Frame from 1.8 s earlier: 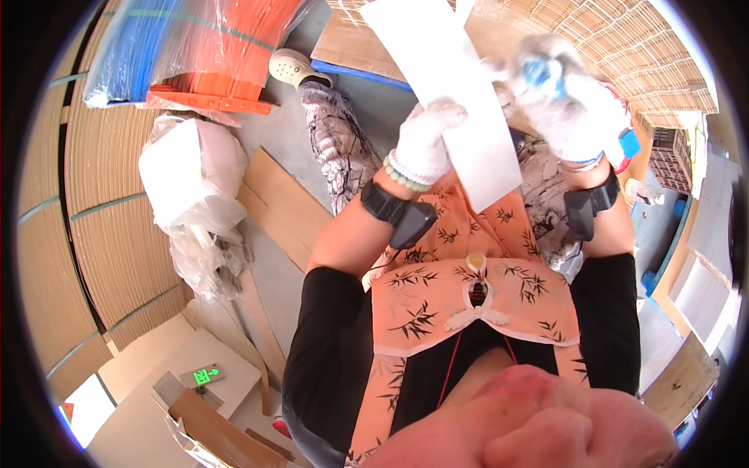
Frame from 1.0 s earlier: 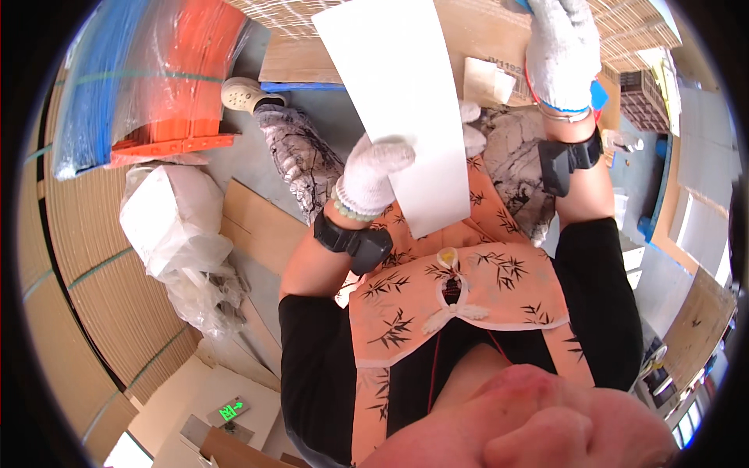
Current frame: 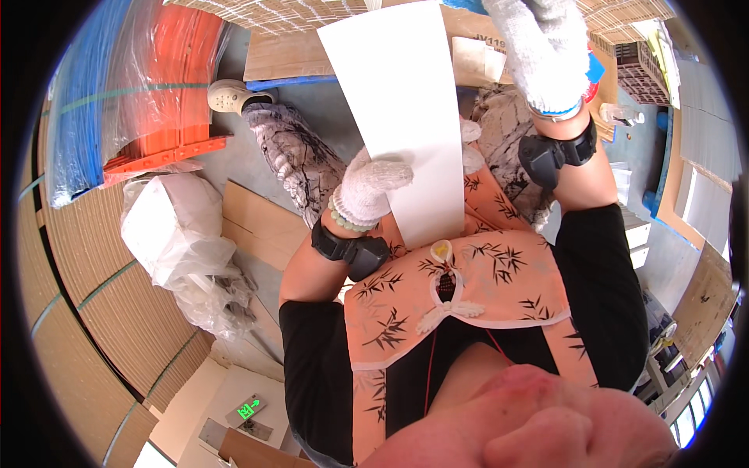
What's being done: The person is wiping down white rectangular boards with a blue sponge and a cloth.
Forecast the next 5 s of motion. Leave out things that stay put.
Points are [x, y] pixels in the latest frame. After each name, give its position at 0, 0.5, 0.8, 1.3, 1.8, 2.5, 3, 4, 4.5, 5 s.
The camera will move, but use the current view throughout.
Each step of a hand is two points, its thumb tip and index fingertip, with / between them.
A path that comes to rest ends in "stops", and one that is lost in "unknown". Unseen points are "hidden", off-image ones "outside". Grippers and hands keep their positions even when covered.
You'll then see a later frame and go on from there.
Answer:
white rectangular board: [405, 119] [406, 125] [361, 115] [269, 121] [266, 132] [222, 133] [231, 130] [233, 139] [241, 122] [265, 111]
small blue sponge tool: [467, 5] [460, 4] [479, 6] [441, 43] [427, 54] [407, 76] [409, 72] [404, 88] [403, 102] [445, 42]
left hand: [406, 173]/[455, 118] [408, 178]/[458, 121] [359, 131]/[414, 73] [198, 119]/[235, 36] [192, 133]/[228, 45] [177, 155]/[183, 92] [186, 146]/[198, 78] [191, 142]/[203, 88] [236, 124]/[225, 80] [303, 128]/[289, 53]
right hand: outside outside outside [470, 50]/[458, 26] [454, 64]/[444, 39] [432, 61]/[414, 52] [444, 60]/[430, 41] [433, 80]/[416, 63] [434, 86]/[416, 77] [469, 25]/[458, 13]

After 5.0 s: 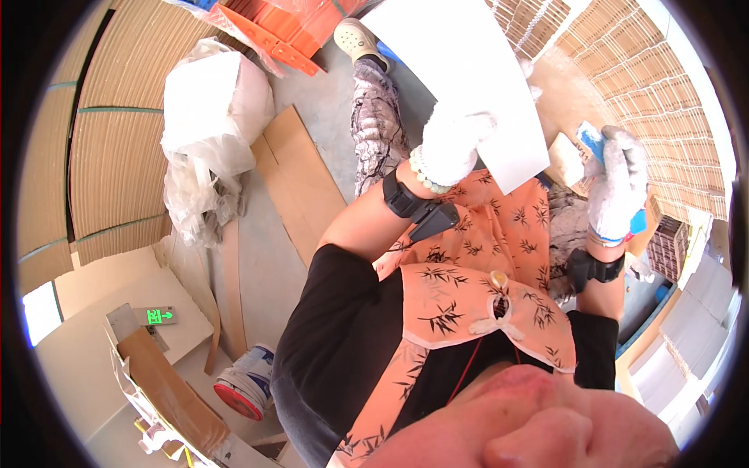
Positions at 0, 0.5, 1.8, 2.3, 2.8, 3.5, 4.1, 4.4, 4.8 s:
white rectangular board: [468, 82] [535, 121] [544, 151] [553, 157] [555, 148] [637, 154] [576, 355] [574, 361] [573, 361]
small blue sponge tool: [592, 144] [688, 152] [633, 227] [635, 222] [628, 222] stops
left hand: [497, 121]/[512, 63] [511, 152]/[520, 126] [524, 140]/[553, 139] [535, 144]/[561, 146] [538, 138]/[568, 144] [616, 163]/[637, 171] [417, 156]/[428, 138] [417, 157]/[424, 139] [424, 154]/[431, 137]
right hand: [610, 145]/[609, 132] [696, 163]/[691, 148] [627, 234]/[627, 229] [626, 223]/[633, 228] [635, 220]/[647, 230] [619, 205]/[664, 180] [572, 337]/[569, 353] [565, 346]/[560, 357] [572, 349]/[564, 364]

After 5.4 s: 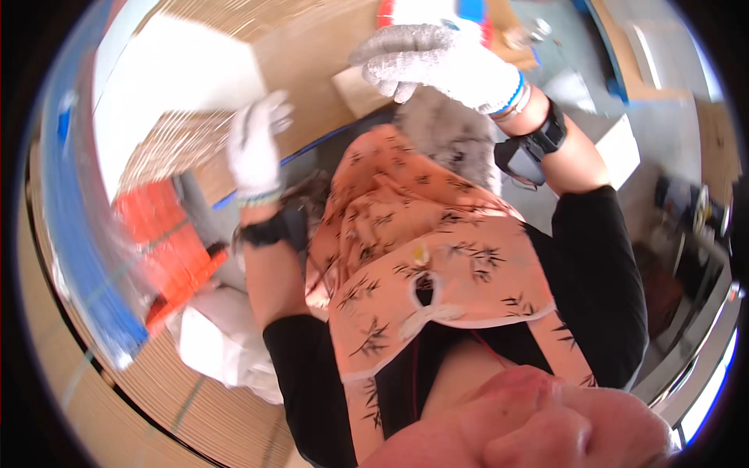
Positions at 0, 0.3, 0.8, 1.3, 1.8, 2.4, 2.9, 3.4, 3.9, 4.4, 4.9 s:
white rectangular board: hidden [187, 112] [213, 29] [244, 139] [260, 154] [282, 143] [322, 112] [292, 160] [282, 125] [287, 151] [307, 166]
folded off-white cloth: [357, 90] [357, 90] [357, 90] [357, 90] [420, 87] [432, 75] [346, 137] [307, 100] [411, 73] [333, 108] [342, 125]
left hand: [264, 104]/[272, 98] [331, 112]/[327, 114] [316, 128]/[315, 123] [199, 165]/[254, 96] [197, 164]/[251, 95] [238, 127]/[294, 83] [281, 98]/[311, 69] [226, 125]/[277, 97] [177, 113]/[217, 55] [177, 133]/[210, 73] [197, 117]/[247, 62]
right hand: [390, 70]/[363, 63] [205, 106]/[199, 70] [236, 28]/[238, 11] [344, 184]/[321, 170] [422, 84]/[419, 65] [430, 95]/[418, 87] [360, 159]/[313, 169] [311, 129]/[277, 128] [417, 89]/[408, 82] [316, 153]/[307, 117] [326, 163]/[326, 135]

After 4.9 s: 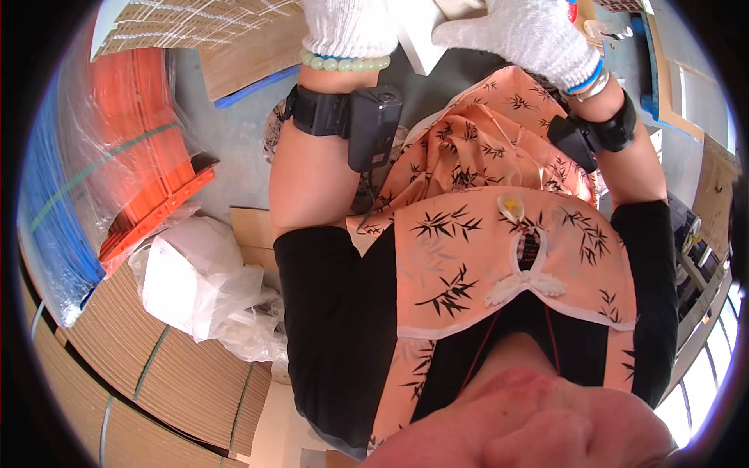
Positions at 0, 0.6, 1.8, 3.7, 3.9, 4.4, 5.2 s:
white rectangular board: [419, 21] [434, 22] [443, 29] outside [482, 32] outside outside
folded off-white cloth: [459, 7] [504, 40] [506, 45] outside outside [452, 43] [502, 87]
right hand: [445, 27]/[453, 0] outside [420, 4]/outside unknown

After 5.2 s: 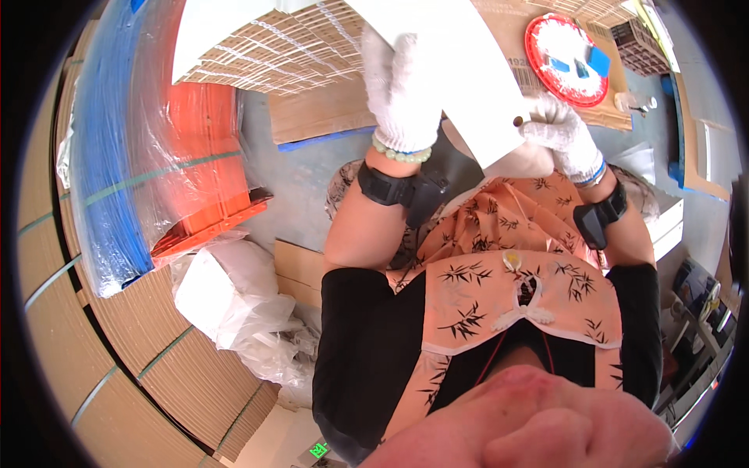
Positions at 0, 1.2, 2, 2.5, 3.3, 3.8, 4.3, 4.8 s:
small blue sponge tool: [580, 68] [616, 94] hidden hidden hidden hidden hidden hidden
white rectangular board: [456, 64] [411, 59] [384, 83] hidden hidden hidden [428, 67] [570, 137]
folded off-white cloth: [521, 158] [520, 100] stops
left hand: [396, 37]/[385, 5] [349, 33]/[401, 21] [318, 86]/[384, 50] unknown
right hand: [524, 127]/[509, 106] [614, 92]/[622, 92] [637, 101]/[630, 100] [620, 87]/[623, 87] [615, 87]/[617, 87] [617, 86]/[618, 87] [644, 71]/[638, 69] unknown

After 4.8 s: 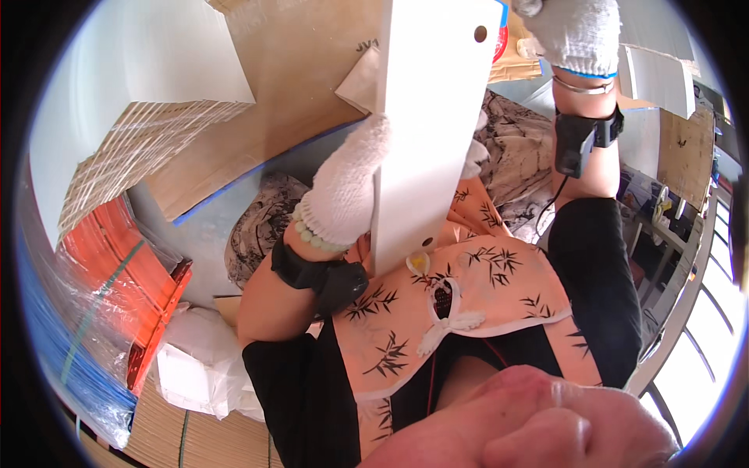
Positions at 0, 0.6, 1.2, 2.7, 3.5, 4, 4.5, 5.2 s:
white rectangular board: [431, 129] [452, 124] [447, 125] [437, 126] [430, 123] [427, 126] stops
left hand: [381, 100]/[446, 96] [422, 131]/[462, 129] [442, 146]/[469, 143] [420, 139]/[454, 130] [396, 116]/[450, 120] [412, 134]/[456, 120] [409, 137]/[440, 126] [403, 126]/[442, 121]
right hand: outside outside outside outside outside outside [458, 1]/outside outside

